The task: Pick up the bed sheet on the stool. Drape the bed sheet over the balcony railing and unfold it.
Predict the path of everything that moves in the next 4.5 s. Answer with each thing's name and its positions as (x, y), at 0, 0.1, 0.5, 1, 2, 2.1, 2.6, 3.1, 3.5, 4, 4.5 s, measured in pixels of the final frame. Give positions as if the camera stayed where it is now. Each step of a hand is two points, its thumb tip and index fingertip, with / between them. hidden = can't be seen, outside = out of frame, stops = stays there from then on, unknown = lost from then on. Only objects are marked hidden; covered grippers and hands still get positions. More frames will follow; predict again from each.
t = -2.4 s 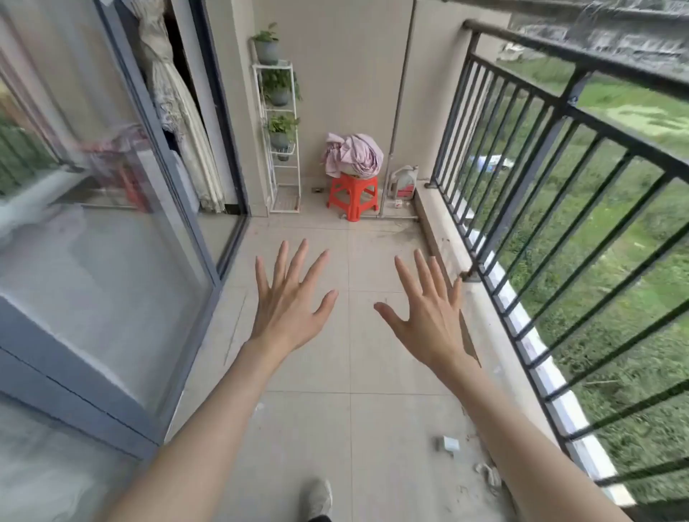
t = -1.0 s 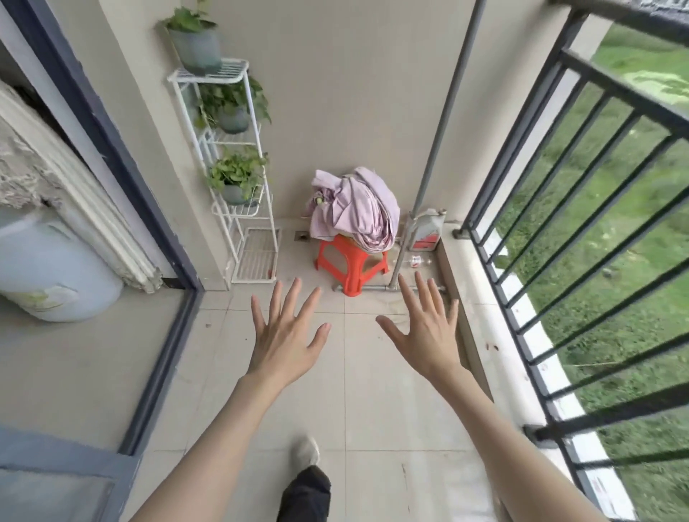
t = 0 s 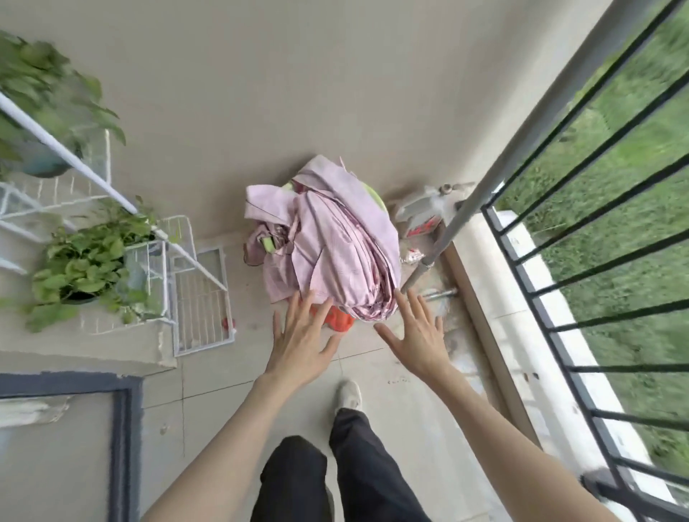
pink patterned bed sheet: (328, 239) (328, 239) (328, 239) (335, 235) (335, 216) (328, 209) (327, 39) outside outside hidden hidden
left hand: (343, 331)/(330, 294) (334, 316)/(325, 284) (345, 278)/(319, 255) (367, 281)/(351, 277) (355, 197)/(346, 186) (344, 157)/(335, 149) outside unknown
right hand: (377, 321)/(396, 287) (374, 305)/(396, 278) (395, 288)/(411, 297) (384, 277)/(376, 288) (362, 208)/(364, 207) (355, 165)/(356, 165) outside unknown

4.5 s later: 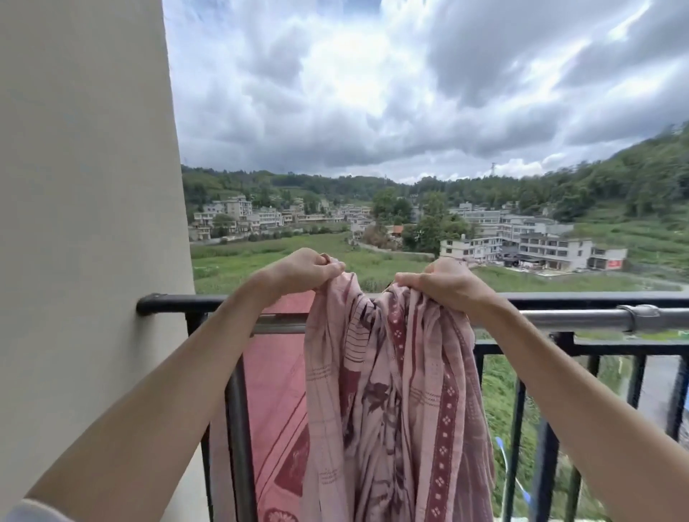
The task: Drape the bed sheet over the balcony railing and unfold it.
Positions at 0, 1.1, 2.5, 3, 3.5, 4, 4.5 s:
pink patterned bed sheet: (382, 398) (412, 412) (484, 436) (495, 444) (485, 446) (513, 443) (614, 427)
left hand: (348, 263)/(340, 291) (293, 273)/(278, 273) (436, 314)/(424, 288) (462, 328)/(440, 314) (461, 321)/(434, 308) (563, 323)/(518, 294) (553, 310)/(510, 311)
right hand: (395, 277)/(413, 299) (390, 294)/(413, 317) (504, 310)/(491, 318) (538, 336)/(534, 308) (611, 329)/(650, 325) (628, 303)/(621, 315) outside

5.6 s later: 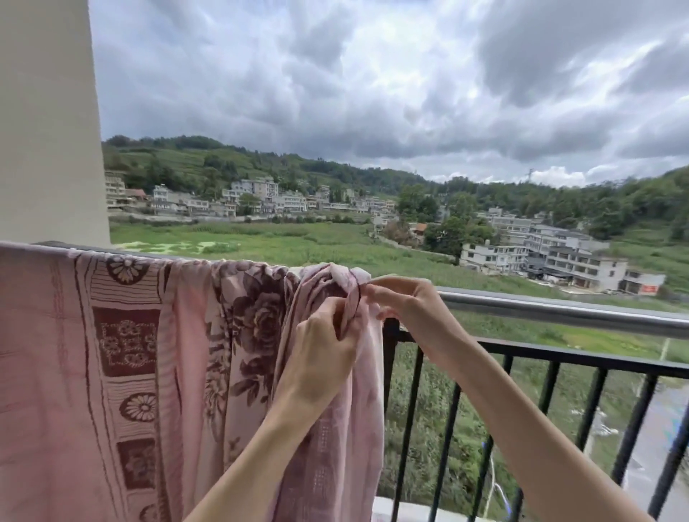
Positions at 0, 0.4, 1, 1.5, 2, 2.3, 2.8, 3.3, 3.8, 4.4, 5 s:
pink patterned bed sheet: (199, 382) (279, 344) (301, 358) (394, 366) (410, 370) (437, 376) (456, 348) (488, 346) (464, 338) (428, 330) (370, 341)
left hand: (372, 312)/(368, 309) (356, 265)/(354, 269) (375, 281)/(371, 278) (448, 297)/(440, 291) (467, 303)/(470, 306) (495, 314)/(497, 317) (522, 303)/(522, 305) (574, 313)/(573, 315) (541, 299)/(540, 302) (500, 303)/(500, 302) (435, 318)/(437, 316)
right hand: (361, 291)/(353, 290) (342, 271)/(336, 267) (379, 282)/(375, 279) (448, 301)/(444, 295) (461, 310)/(455, 305) (489, 299)/(484, 298) (522, 288)/(516, 288) (570, 303)/(565, 302) (536, 291)/(532, 290) (498, 294)/(493, 293) (440, 302)/(434, 302)

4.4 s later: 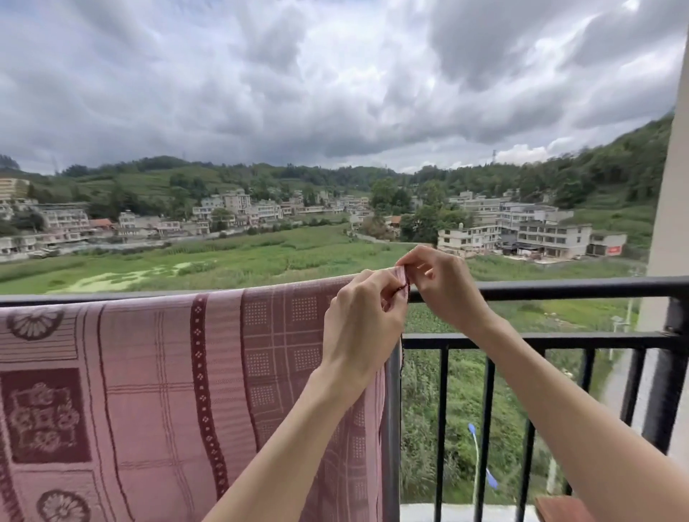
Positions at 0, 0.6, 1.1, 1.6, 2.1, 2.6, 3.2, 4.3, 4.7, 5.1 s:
pink patterned bed sheet: (188, 404) outside (25, 465) (25, 465) (25, 465) hidden hidden hidden hidden hidden
left hand: (402, 289)/(405, 287) (247, 352)/(258, 345) outside unknown
right hand: (407, 267)/(396, 266) (272, 307)/(259, 307) outside unknown

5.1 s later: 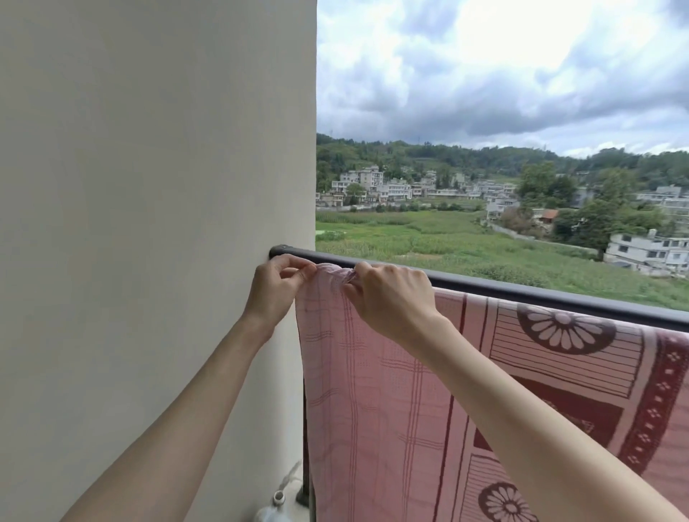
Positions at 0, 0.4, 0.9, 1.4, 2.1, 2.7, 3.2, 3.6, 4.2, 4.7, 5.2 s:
pink patterned bed sheet: (458, 414) (553, 415) outside outside outside outside outside outside outside outside outside
left hand: (315, 264)/(317, 266) (381, 245)/(384, 247) (517, 307)/(514, 299) (644, 431)/(599, 410) outside outside outside outside outside outside outside
right hand: (342, 273)/(359, 276) (418, 262)/(422, 263) (567, 283)/(560, 274) (676, 501)/(641, 440) outside outside outside outside outside outside outside

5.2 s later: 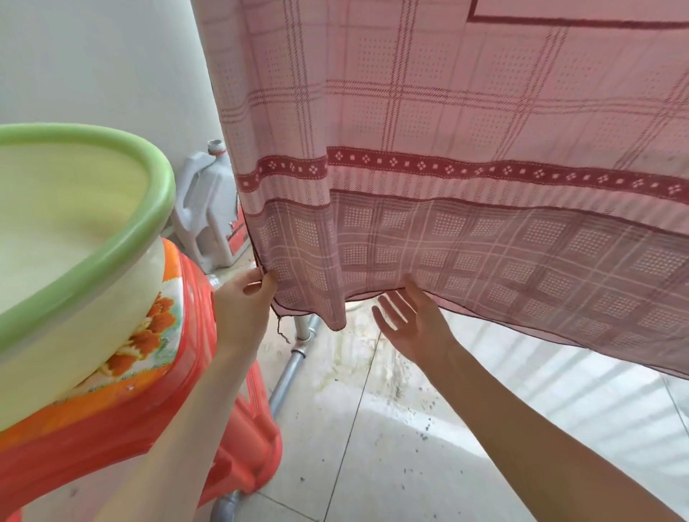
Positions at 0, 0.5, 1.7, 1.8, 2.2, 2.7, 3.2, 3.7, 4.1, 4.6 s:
pink patterned bed sheet: (452, 167) (442, 164) (456, 173) (448, 171) (463, 157) (499, 151) outside outside outside outside
left hand: (274, 270)/(284, 270) (270, 278)/(278, 266) (315, 286)/(313, 280) (307, 285)/(307, 282) (303, 284)/(301, 278) (315, 276)/(318, 272) (535, 329)/(556, 323) (501, 319)/(504, 314) (512, 314)/(514, 312) outside
right hand: (398, 276)/(393, 280) (447, 276)/(451, 271) (470, 282)/(468, 278) (479, 283)/(481, 274) (577, 288)/(579, 286) (559, 322)/(559, 319) (637, 344)/(640, 336) outside outside outside

